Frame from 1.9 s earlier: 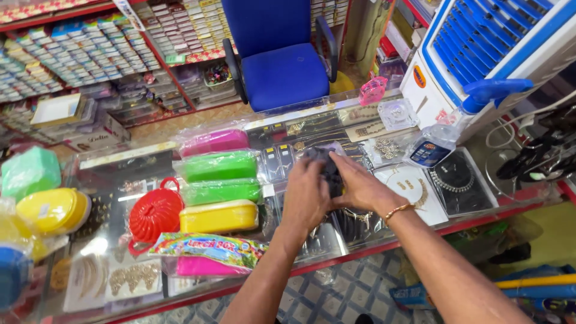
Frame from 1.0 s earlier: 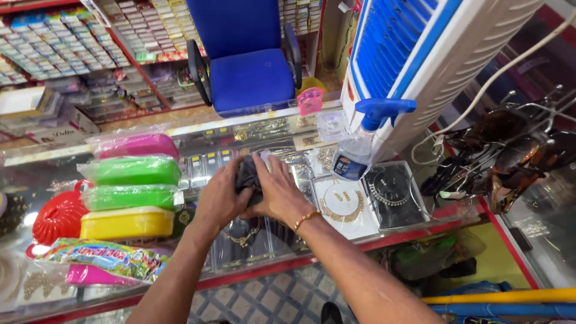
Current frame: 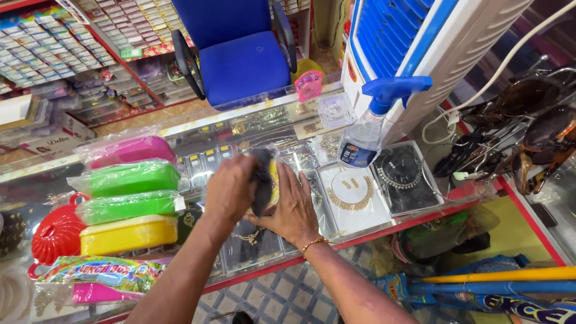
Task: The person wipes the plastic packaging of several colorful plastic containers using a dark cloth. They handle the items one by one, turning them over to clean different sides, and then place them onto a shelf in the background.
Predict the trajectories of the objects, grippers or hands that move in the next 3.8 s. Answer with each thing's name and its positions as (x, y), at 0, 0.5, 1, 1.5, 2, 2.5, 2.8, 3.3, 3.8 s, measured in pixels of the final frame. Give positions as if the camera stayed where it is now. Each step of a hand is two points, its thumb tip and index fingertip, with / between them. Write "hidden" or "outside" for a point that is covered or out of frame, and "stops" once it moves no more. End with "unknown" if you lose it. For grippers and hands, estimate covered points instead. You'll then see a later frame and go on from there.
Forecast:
dark grey cloth: (261, 178) (252, 170) (275, 175) (268, 184) (267, 187) (267, 177) (271, 190) (256, 186) (256, 168)
round red lunch box with yellow cartoon lid in plastic wrap: (268, 183) (265, 180) (251, 170) (246, 176) (255, 172) (255, 176) (252, 188) stops
left hand: (255, 183)/(255, 165) (245, 171)/(248, 157) (264, 185)/(268, 176) (268, 203)/(264, 184) (259, 188)/(259, 171) (267, 178)/(247, 157) (245, 203)/(245, 185) (231, 203)/(232, 187) (240, 205)/(231, 187)
right hand: (249, 219)/(282, 161) (252, 216)/(284, 160) (252, 217)/(283, 162) (272, 206)/(280, 161) (255, 219)/(283, 163) (257, 227)/(285, 165) (291, 208)/(299, 166) (255, 201)/(246, 183) (259, 188)/(244, 169)

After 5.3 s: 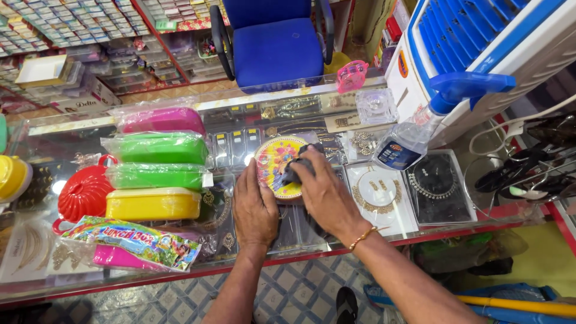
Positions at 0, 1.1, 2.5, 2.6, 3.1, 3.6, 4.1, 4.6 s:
dark grey cloth: (299, 168) (294, 164) (307, 96) (311, 95) (328, 102) (238, 156) (302, 116) (283, 118)
round red lunch box with yellow cartoon lid in plastic wrap: (283, 167) (275, 177) (293, 125) (288, 132) (269, 152) (255, 157) (283, 162) (266, 145)
left hand: (261, 186)/(248, 161) (286, 193)/(258, 166) (299, 148)/(276, 111) (304, 156)/(279, 113) (243, 144)/(259, 145) (242, 160)/(248, 145) (268, 161)/(272, 143) (257, 142)/(260, 126)
right hand: (298, 190)/(285, 171) (291, 189)/(281, 167) (276, 110)/(318, 91) (293, 104)/(319, 91) (303, 91)/(313, 90) (262, 161)/(240, 134) (307, 134)/(294, 103) (295, 134)/(282, 103)

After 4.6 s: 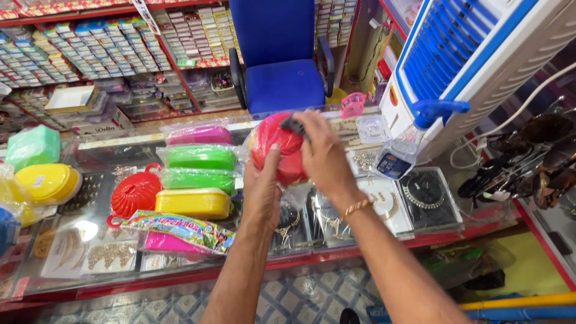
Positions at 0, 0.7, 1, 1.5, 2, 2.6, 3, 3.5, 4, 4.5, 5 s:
dark grey cloth: (294, 127) (282, 131) (259, 142) (283, 124) (259, 145) (309, 127) (262, 155) (264, 142) (295, 106) (304, 135) (307, 122)
round red lunch box with yellow cartoon lid in plastic wrap: (280, 149) (264, 156) (272, 169) (275, 161) (258, 144) (272, 146) (270, 147) (255, 143) (275, 154) (256, 139) (268, 157)
left hand: (273, 146)/(275, 135) (255, 155)/(255, 148) (285, 166)/(271, 156) (270, 157)/(268, 154) (245, 146)/(247, 142) (232, 139)/(248, 144) (253, 153)/(252, 160) (240, 156)/(241, 160) (250, 166)/(254, 147) (249, 156)/(237, 148) (250, 148)/(255, 141)
right hand: (303, 139)/(293, 116) (290, 154)/(275, 129) (278, 148)/(258, 128) (298, 136)/(282, 111) (274, 171)/(257, 140) (300, 142)/(303, 117) (274, 173)/(254, 150) (268, 166)/(254, 147) (307, 108)/(294, 97) (272, 148)/(296, 128) (292, 125)/(295, 116)

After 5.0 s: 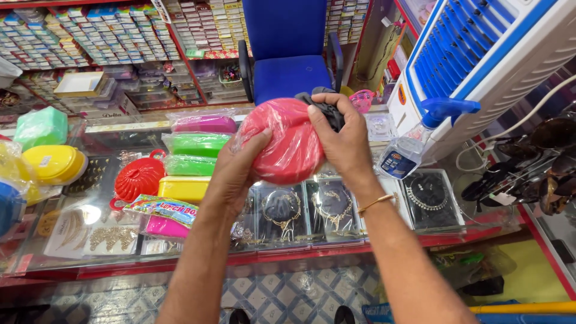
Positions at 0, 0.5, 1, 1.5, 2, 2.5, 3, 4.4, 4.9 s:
dark grey cloth: (324, 108) (290, 114) (289, 92) (286, 115) (332, 114) (299, 85) (293, 77) (274, 128) (303, 93)
round red lunch box with yellow cartoon lid in plastic wrap: (282, 141) (277, 128) (281, 144) (268, 123) (279, 112) (273, 126) (274, 126) (254, 113) (285, 141)
left hand: (266, 131)/(270, 125) (271, 127)/(261, 127) (269, 138)/(272, 133) (252, 107)/(256, 104) (265, 130)/(266, 118) (275, 134)/(263, 129) (281, 140)/(268, 131) (249, 128)/(238, 126) (288, 156)/(268, 131)
right hand: (310, 110)/(312, 101) (295, 135)/(285, 110) (287, 112)/(270, 99) (282, 163)/(274, 116) (312, 112)/(309, 98) (295, 121)/(289, 78) (299, 122)/(287, 85) (293, 156)/(279, 122) (313, 104)/(299, 76)

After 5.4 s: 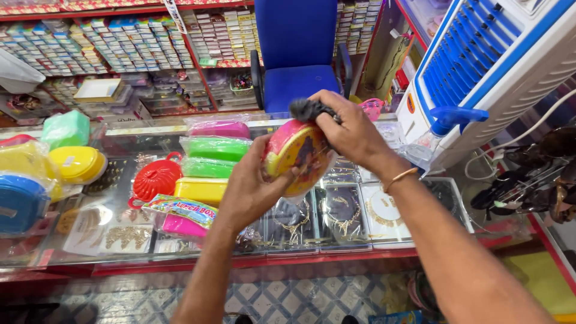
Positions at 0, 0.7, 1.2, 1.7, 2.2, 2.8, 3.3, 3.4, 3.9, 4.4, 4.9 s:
dark grey cloth: (311, 110) (331, 110) (302, 113) (309, 123) (342, 121) (311, 114) (318, 111) (323, 115) (348, 112) (304, 120) (338, 122)
round red lunch box with yellow cartoon lid in plastic wrap: (297, 157) (291, 143) (287, 151) (290, 173) (298, 147) (295, 157) (287, 159) (288, 157) (298, 147) (292, 158) (297, 135)
left hand: (296, 170)/(279, 137) (292, 154)/(270, 128) (290, 165)/(272, 135) (290, 176)/(274, 146) (297, 152)/(287, 135) (291, 178)/(279, 138) (286, 165)/(276, 140) (281, 151)/(274, 134) (301, 164)/(290, 134) (295, 174)/(286, 145) (316, 171)/(296, 117)
right hand: (310, 118)/(302, 106) (318, 109)/(320, 111) (298, 125)/(289, 102) (296, 137)/(297, 122) (327, 124)/(327, 116) (299, 127)/(299, 104) (311, 120)/(309, 107) (309, 132)/(309, 112) (336, 113)/(341, 112) (301, 134)/(296, 112) (322, 122)/(327, 114)

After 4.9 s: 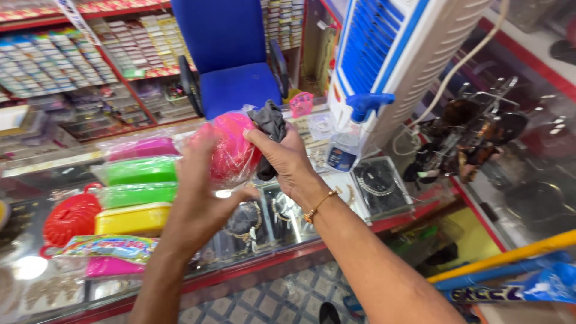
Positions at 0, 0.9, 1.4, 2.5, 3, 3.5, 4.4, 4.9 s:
dark grey cloth: (268, 129) (209, 161) (218, 138) (272, 110) (252, 105) (261, 119) (280, 131) (277, 87)
round red lunch box with yellow cartoon lid in plastic wrap: (229, 148) (234, 165) (185, 150) (227, 126) (213, 132) (226, 158) (245, 158) (230, 138)
left hand: (249, 184)/(218, 132) (216, 170)/(212, 162) (171, 158)/(172, 145) (166, 127)/(201, 123) (199, 125)/(195, 121) (198, 132)/(206, 129) (222, 183)/(232, 141) (214, 153)/(215, 150)
right hand: (251, 132)/(257, 122) (236, 172)/(216, 144) (237, 162)/(220, 134) (246, 110)/(257, 93) (239, 115)/(254, 105) (252, 132)/(251, 115) (266, 137)/(268, 129) (280, 120)/(281, 90)

